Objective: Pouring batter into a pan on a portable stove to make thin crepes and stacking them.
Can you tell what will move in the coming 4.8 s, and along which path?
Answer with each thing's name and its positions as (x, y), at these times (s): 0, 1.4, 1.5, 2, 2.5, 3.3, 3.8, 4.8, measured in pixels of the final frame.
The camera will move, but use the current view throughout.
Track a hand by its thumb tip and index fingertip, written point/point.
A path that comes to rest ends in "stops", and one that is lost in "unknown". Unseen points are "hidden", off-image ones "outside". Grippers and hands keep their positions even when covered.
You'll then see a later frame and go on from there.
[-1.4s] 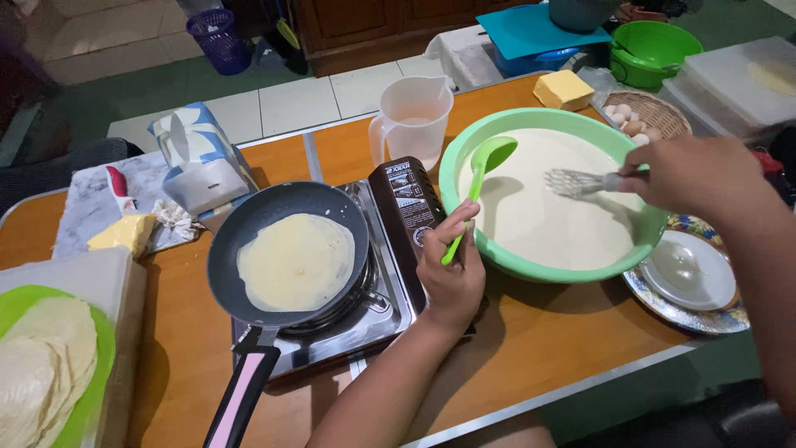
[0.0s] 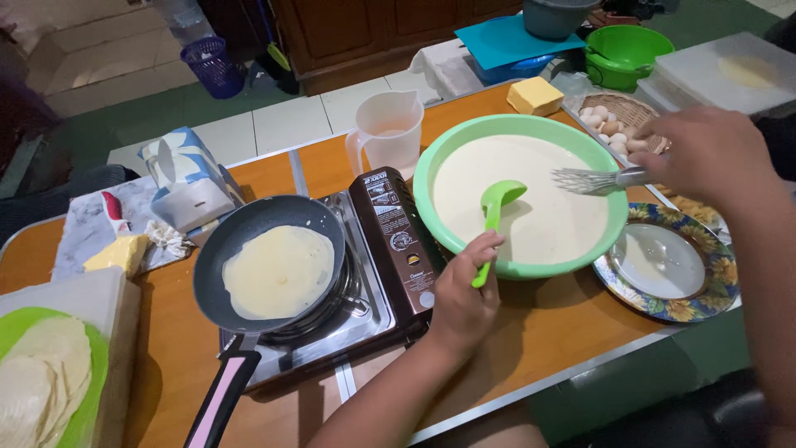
metal whisk: (622, 178) (616, 164) (624, 162) (626, 173) (624, 173) (636, 174) stops
green plastic ladle: (494, 215) (565, 240) (563, 240) (567, 241) (575, 247) (590, 254) (624, 245) (637, 195)
left hand: (493, 260)/(486, 253) (565, 281)/(584, 260) (565, 279)/(584, 260) (567, 285)/(585, 264) (575, 286)/(593, 269) (604, 300)/(623, 277) (604, 323)/(613, 305) (383, 408)/(379, 397)
right hand: (635, 170)/(651, 147) (714, 138)/(709, 142) (727, 130)/(723, 131) (741, 128)/(733, 133) (721, 125)/(727, 121) (736, 228)/(754, 204) (657, 255)/(661, 241) (677, 194)/(743, 187)

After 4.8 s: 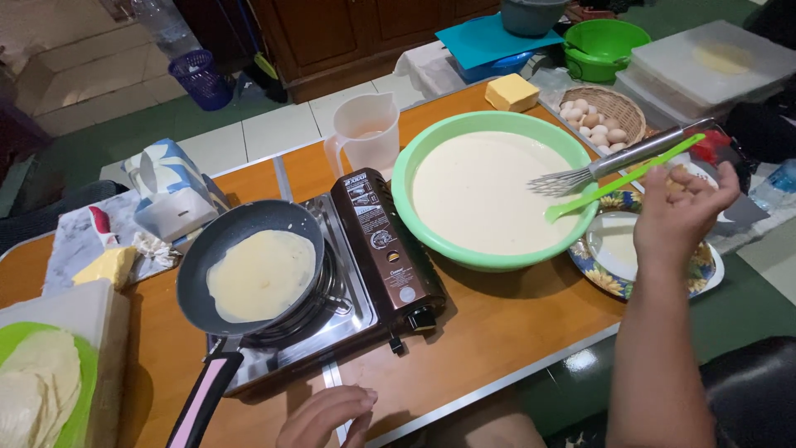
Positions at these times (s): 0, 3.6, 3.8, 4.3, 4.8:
green plastic ladle: (618, 182) hidden hidden (587, 200) (593, 196)
frying pan with pink and black handle: (250, 269) (3, 269) (213, 223) (359, 232) (359, 230)
left hand: (372, 410)/(366, 399) outside (261, 446)/(250, 420) (352, 385)/(359, 388) (349, 383)/(360, 382)

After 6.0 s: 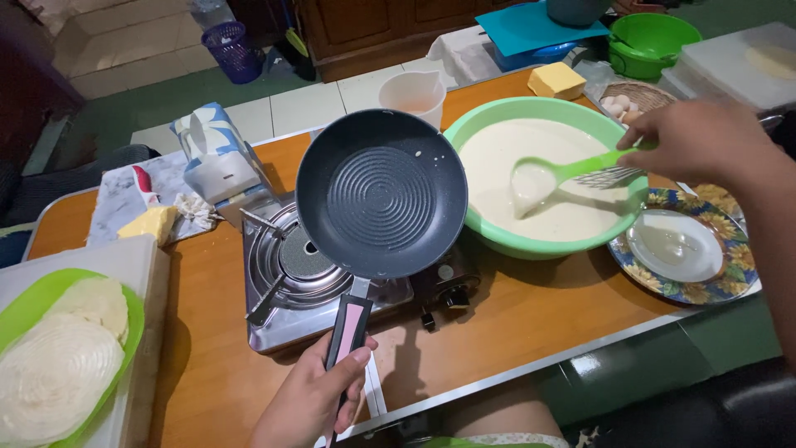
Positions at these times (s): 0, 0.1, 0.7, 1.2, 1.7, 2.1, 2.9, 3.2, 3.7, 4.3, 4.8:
green plastic ladle: (572, 171) (567, 152) (575, 181) (553, 135) (559, 166) (557, 185) (571, 161) (575, 152) (586, 135) (582, 143) (585, 151)
frying pan with pink and black handle: (381, 194) (381, 194) (380, 194) (384, 193) (388, 193) (390, 194) (395, 185) (410, 180) (438, 178) (435, 180) (424, 177)
left hand: (365, 348)/(376, 348) (366, 349)/(377, 349) (365, 349)/(375, 349) (365, 349)/(374, 348) (366, 346)/(377, 346) (367, 346)/(379, 347) (364, 335)/(377, 339) (371, 330)/(379, 338) (389, 322)/(385, 336) (393, 316)/(386, 330) (388, 310)/(379, 327)
right hand: (632, 167)/(636, 144) (628, 153)/(635, 132) (608, 184)/(617, 165) (620, 135)/(617, 134) (611, 167)/(609, 157) (598, 187)/(608, 166) (621, 145)/(647, 132) (629, 132)/(661, 131) (648, 113)/(675, 108) (641, 145)/(655, 123) (644, 140)/(666, 132)

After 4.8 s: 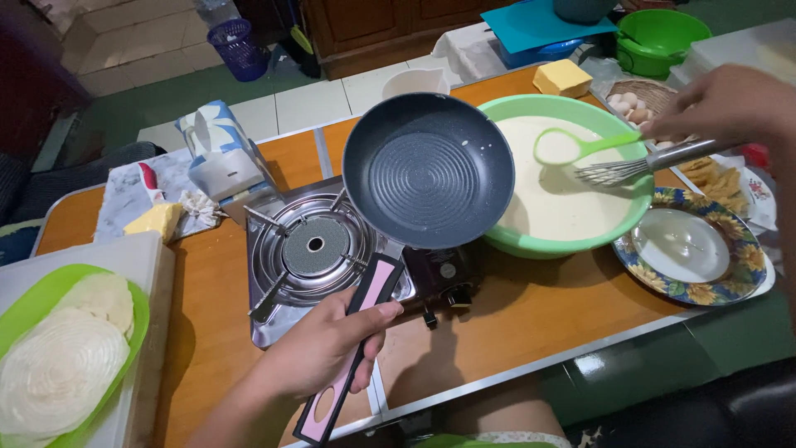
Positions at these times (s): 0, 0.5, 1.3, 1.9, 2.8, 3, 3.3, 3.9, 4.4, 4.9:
green plastic ladle: (590, 147) (602, 128) (469, 144) (396, 153) (409, 140) (397, 128) (358, 117) (285, 96) (249, 68) (296, 85)
frying pan with pink and black handle: (428, 172) (444, 181) (431, 189) (345, 179) (342, 186) (328, 192) (306, 184) (287, 149) (280, 117) (261, 135)
left hand: (392, 305)/(383, 322) (404, 306)/(395, 323) (383, 316)/(385, 331) (308, 314)/(292, 337) (323, 286)/(329, 308) (324, 284)/(327, 311) (310, 282)/(315, 304) (339, 280)/(344, 301) (360, 279)/(367, 284) (304, 300)/(313, 311)
right hand: (649, 136)/(672, 128) (670, 107)/(698, 107) (527, 137)/(536, 108) (462, 139)/(469, 113) (464, 128)/(467, 101) (455, 113)/(455, 94) (418, 82)/(419, 94) (338, 71)/(353, 76) (309, 58)/(312, 40) (353, 77)/(351, 55)

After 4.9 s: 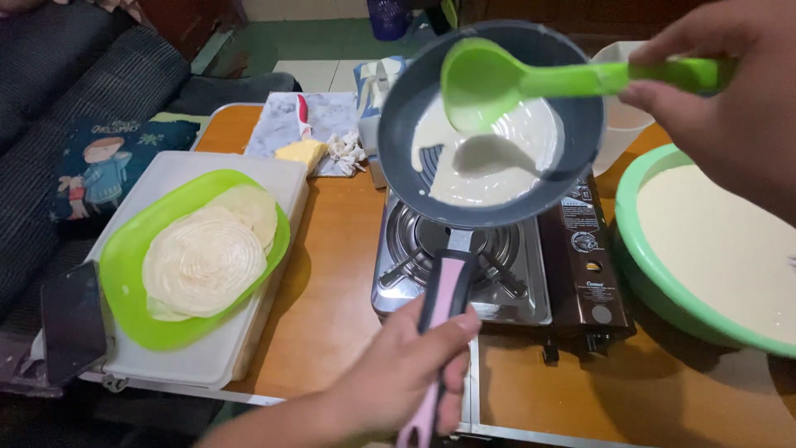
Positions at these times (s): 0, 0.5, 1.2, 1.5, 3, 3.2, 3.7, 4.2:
green plastic ladle: (547, 81) (514, 138) (479, 152) (472, 149) (466, 164) (458, 163) (479, 126) (461, 150)
frying pan with pink and black handle: (490, 126) (466, 192) (464, 205) (462, 201) (480, 213) (471, 205) (463, 198) (465, 187)
left hand: (473, 315)/(470, 327) (393, 292)/(363, 324) (418, 328)/(426, 344) (381, 301)/(341, 333) (384, 349)/(368, 370) (386, 355)/(370, 377) (390, 367)/(386, 364) (396, 366)/(392, 360)
right hand: (628, 93)/(639, 67) (589, 147)/(598, 150) (567, 159)/(560, 157) (556, 159)/(549, 156) (543, 173)/(534, 173) (544, 172)/(536, 171) (558, 154)/(557, 141) (549, 168)/(551, 173)

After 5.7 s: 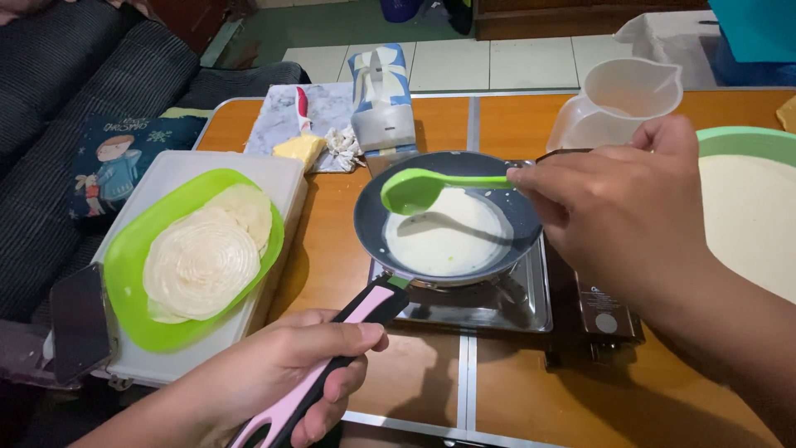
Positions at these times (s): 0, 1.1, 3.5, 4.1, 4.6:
green plastic ladle: (453, 182) (531, 129) (755, 294) (746, 294) (760, 302)
frying pan with pink and black handle: (448, 219) (440, 180) (432, 223) (432, 226) (425, 219)
left hand: (369, 328)/(376, 352) (395, 363)/(387, 358) (409, 353)/(412, 367) (400, 351)/(425, 354) (328, 317)/(387, 338)
right hand: (533, 188)/(525, 184) (632, 156)/(629, 145) outside outside outside

